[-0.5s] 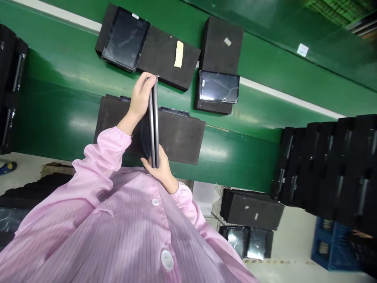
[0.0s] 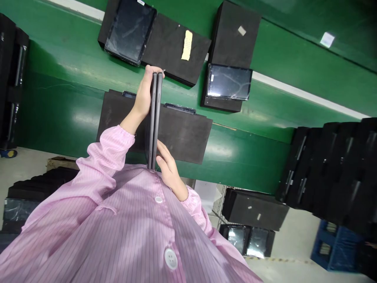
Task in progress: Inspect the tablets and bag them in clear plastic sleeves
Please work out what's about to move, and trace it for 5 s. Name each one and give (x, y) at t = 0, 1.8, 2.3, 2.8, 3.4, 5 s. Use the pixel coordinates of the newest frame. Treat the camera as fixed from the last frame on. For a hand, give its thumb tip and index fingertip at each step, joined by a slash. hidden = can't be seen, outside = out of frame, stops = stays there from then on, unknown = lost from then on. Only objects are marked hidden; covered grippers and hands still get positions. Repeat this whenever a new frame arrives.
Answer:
pair of gray tablets: (154, 121) (162, 130) (154, 123) (158, 138) (153, 158) (151, 126)
right hand: (157, 156)/(153, 139) (147, 154)/(153, 135) (150, 156)/(153, 136) unknown

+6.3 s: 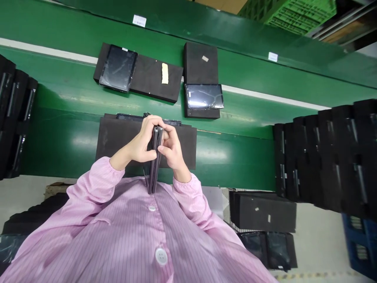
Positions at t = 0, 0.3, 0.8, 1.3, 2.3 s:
pair of gray tablets: (154, 160) (155, 161) (141, 161) (153, 141) (162, 141)
clear plastic sleeve: hidden hidden hidden (154, 138) (120, 149)
left hand: (160, 152)/(164, 130) (161, 150)/(165, 131) (144, 137)/(146, 129) (142, 153)/(142, 147) (148, 165)/(148, 158)
right hand: (157, 145)/(159, 127) (160, 137)/(162, 129) (150, 148)/(150, 146) (164, 144)/(163, 146) (149, 185)/(149, 186)

